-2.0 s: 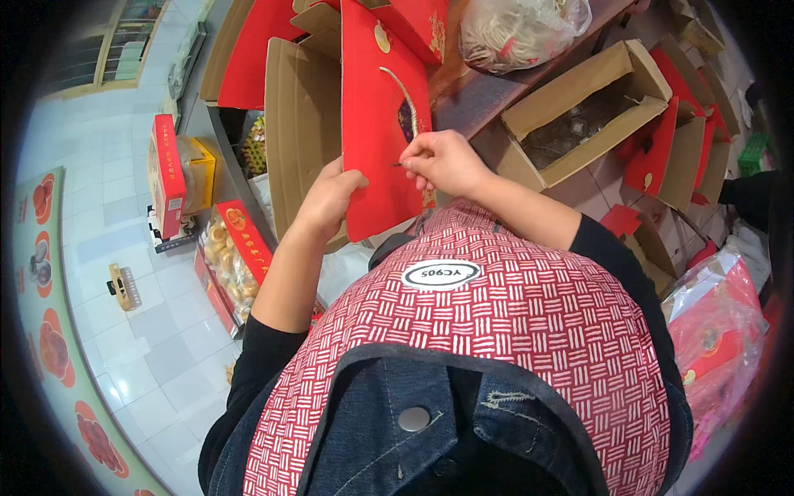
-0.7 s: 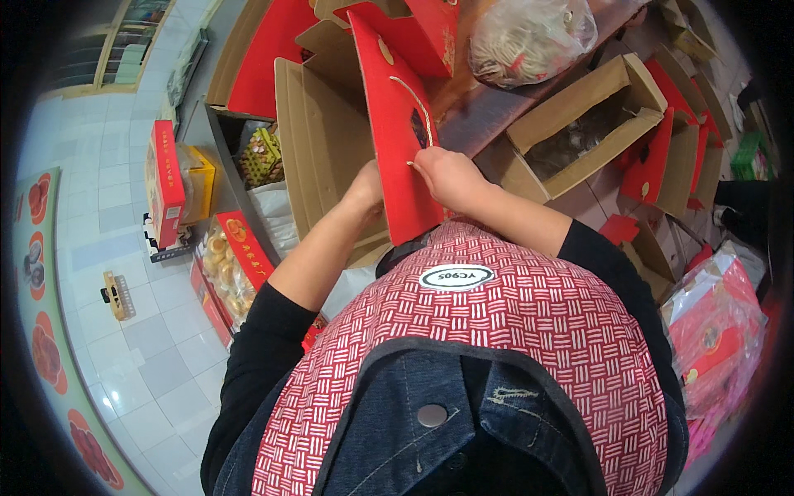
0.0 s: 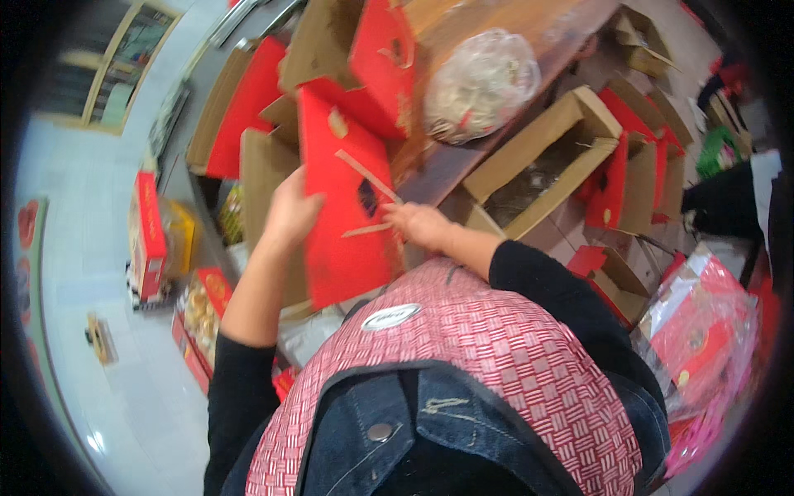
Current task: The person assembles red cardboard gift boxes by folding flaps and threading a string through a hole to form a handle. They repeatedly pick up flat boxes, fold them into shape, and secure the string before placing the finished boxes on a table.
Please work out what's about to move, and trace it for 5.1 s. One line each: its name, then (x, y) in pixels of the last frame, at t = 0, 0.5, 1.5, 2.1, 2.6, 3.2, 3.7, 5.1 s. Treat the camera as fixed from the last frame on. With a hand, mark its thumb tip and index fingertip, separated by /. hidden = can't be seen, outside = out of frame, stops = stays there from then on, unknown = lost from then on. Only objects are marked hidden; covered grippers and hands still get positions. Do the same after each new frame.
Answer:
red cardboard gift box: (325, 198) (338, 220) (311, 200) (304, 203) (304, 203) (310, 209) (315, 205) (327, 194)
beige handle string: hidden hidden (461, 14) (424, 205) (379, 249) (342, 162) hidden (440, 152)
left hand: (321, 194)/(322, 168) (284, 248)/(300, 240) (316, 213)/(296, 180) (409, 217)/(401, 222) (346, 214)/(343, 214) (315, 158)/(324, 159) (298, 137)/(331, 149) (328, 209)/(337, 192)
right hand: (401, 230)/(395, 221) (520, 68)/(519, 67) (480, 10)/(471, 24) (422, 172)/(402, 140) (380, 205)/(385, 210) (345, 161)/(347, 162) (349, 168)/(351, 166) (541, 155)/(538, 163)

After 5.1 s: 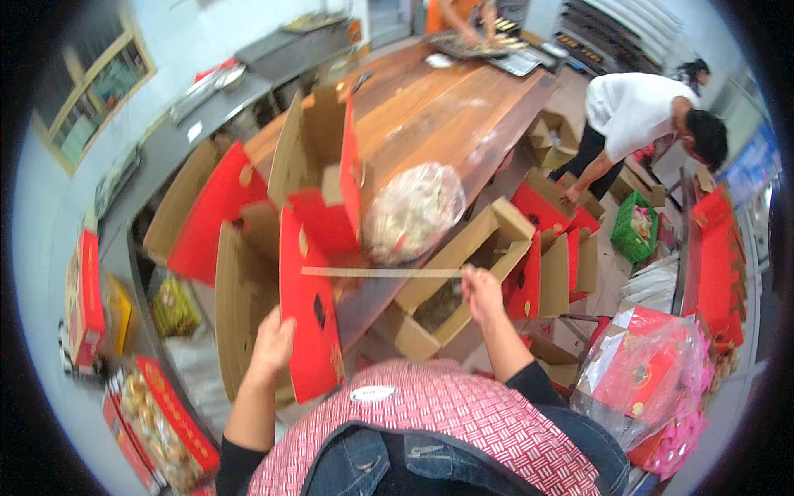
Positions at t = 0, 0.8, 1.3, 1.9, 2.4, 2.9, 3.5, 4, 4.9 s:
red cardboard gift box: (280, 304) (279, 310) (279, 309) (280, 308) (279, 309) (279, 306) (278, 303) (263, 305) (309, 124)
red cardboard gift box: (318, 161) (318, 161) (318, 161) (318, 161) (318, 161) (318, 161) (318, 161) (314, 173) (399, 128)
beige handle string: (382, 273) (336, 286) (334, 292) (332, 292) (330, 291) (339, 290) (330, 292) (308, 305) hidden
left hand: (291, 319)/(298, 305) (296, 317)/(304, 322) (295, 315)/(303, 321) (297, 318)/(306, 323) (295, 317)/(304, 323) (307, 328)/(317, 331) (308, 318)/(309, 317) (297, 336)/(289, 318) (335, 123)/(338, 122)
right hand: (468, 271)/(465, 277) (324, 332)/(325, 335) (323, 337)/(325, 338) (322, 333)/(323, 335) (319, 335)/(322, 338) (326, 346)/(322, 344) (341, 342)/(340, 337) (335, 177)/(362, 164) (434, 133)/(430, 134)

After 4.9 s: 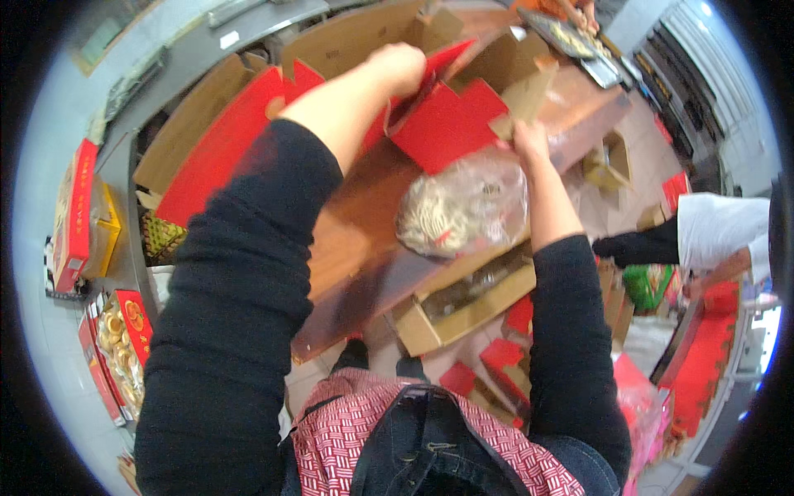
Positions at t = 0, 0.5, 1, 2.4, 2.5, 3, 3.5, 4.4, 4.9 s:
red cardboard gift box: (366, 68) (334, 85) stops
red cardboard gift box: (471, 102) (430, 98) stops
red cardboard gift box: (211, 139) (211, 139) (203, 170) (292, 266) (292, 266) (292, 266) (297, 258) (296, 251) (299, 292)
beige handle string: hidden hidden hidden (507, 383) (488, 380) (376, 297) (362, 257) (372, 282) (380, 303)
left hand: (403, 76)/(405, 75) (224, 104)/(218, 77) (196, 199)/(195, 189) (480, 400)/(473, 417) (461, 397)/(460, 411) unknown
right hand: (514, 124)/(507, 122) (517, 196)/(521, 199) (468, 201)/(474, 200) (515, 381)/(500, 372) (507, 375)/(492, 365) (379, 298)/(376, 297) (361, 262)/(361, 265) (368, 270)/(360, 271) (390, 309)/(382, 310)

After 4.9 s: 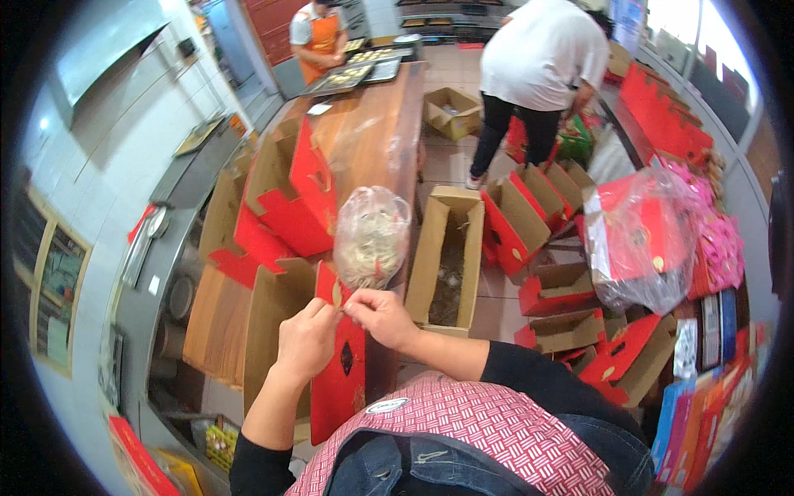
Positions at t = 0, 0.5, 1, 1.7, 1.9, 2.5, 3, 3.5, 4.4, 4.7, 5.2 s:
red cardboard gift box: (308, 353) (314, 348) (305, 349) (304, 350) (305, 348) (303, 338) (298, 344) (306, 347) (342, 361) (341, 365) (327, 344)
beige handle string: (341, 309) (375, 319) (399, 325) (347, 322) (348, 323) (349, 325) (349, 326) (412, 311) (360, 319) stops
left hand: (339, 317)/(336, 317) (262, 288)/(253, 264) (341, 328)/(339, 328) (337, 325)/(336, 325) (339, 323)/(340, 323) (339, 318)/(337, 320) (328, 367)/(322, 362) (331, 357)/(331, 356) (346, 368)/(349, 366) (340, 367)/(344, 369) (317, 344)/(344, 352)
right hand: (348, 306)/(347, 313) (375, 308)/(376, 308) (349, 329)/(353, 332) (345, 324)/(348, 325) (349, 324)/(351, 324) (348, 326)/(350, 322) (363, 334)/(362, 330) (487, 303)/(489, 312) (377, 352)/(373, 352) (360, 367)/(359, 369) (364, 363)/(355, 351)

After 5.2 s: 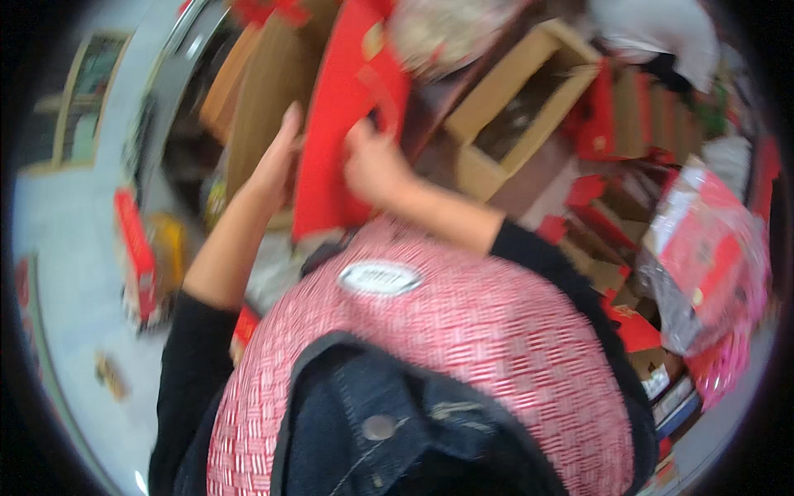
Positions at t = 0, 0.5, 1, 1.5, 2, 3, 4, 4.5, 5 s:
red cardboard gift box: (320, 118) (327, 109) (317, 116) (282, 140) (236, 170) (238, 140) (285, 140) (245, 139) (240, 150)
beige handle string: (385, 99) (377, 109) (371, 129) hidden hidden hidden hidden hidden hidden
beige handle string: hidden hidden hidden hidden outside (314, 105) (371, 126) (392, 135) (438, 100)
left hand: (301, 113)/(338, 133) (339, 144)/(352, 145) (327, 108)/(326, 91) (222, 147)/(235, 130) outside (262, 136)/(280, 107) (338, 99)/(343, 113) (305, 180)/(311, 162) (304, 162)/(314, 140)
right hand: (358, 156)/(354, 137) (352, 171)/(354, 156) (382, 180)/(387, 183) (435, 115)/(429, 109) outside (314, 106)/(322, 108) (349, 112)/(352, 108) (443, 177)/(444, 177) (562, 121)/(556, 125)

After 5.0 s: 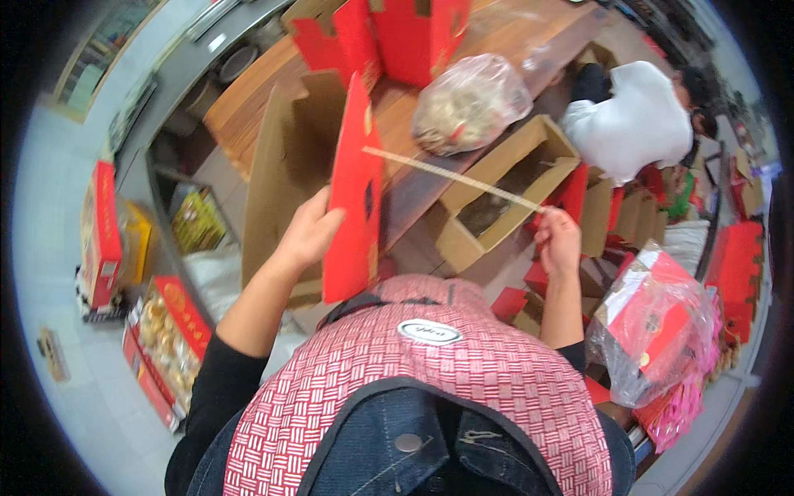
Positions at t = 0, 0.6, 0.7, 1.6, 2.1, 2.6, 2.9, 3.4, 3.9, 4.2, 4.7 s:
red cardboard gift box: (316, 186) (339, 180) (338, 176) (325, 175) (324, 184) (328, 178) (320, 179) (312, 177) (315, 177) (300, 171) (280, 102)
beige handle string: (453, 177) (378, 213) (376, 209) (369, 173) (369, 164) (369, 166) (373, 167) (359, 171) (370, 188) (371, 184) (306, 88)
left hand: (338, 208)/(348, 190) (344, 215)/(359, 218) (340, 216)/(356, 222) (340, 219)/(355, 218) (333, 223)/(346, 212) (333, 220)/(347, 211) (335, 202)/(349, 212) (355, 219)/(361, 218) (358, 197)/(345, 177) (344, 198)/(345, 176) (275, 73)/(285, 69)
right hand: (550, 210)/(545, 213) (402, 298)/(395, 289) (403, 299)/(393, 293) (364, 223)/(360, 221) (364, 210)/(365, 210) (357, 224)/(362, 223) (356, 222)/(358, 224) (363, 225)/(367, 222) (384, 239)/(382, 229) (386, 232)/(379, 215) (467, 263)/(473, 248)

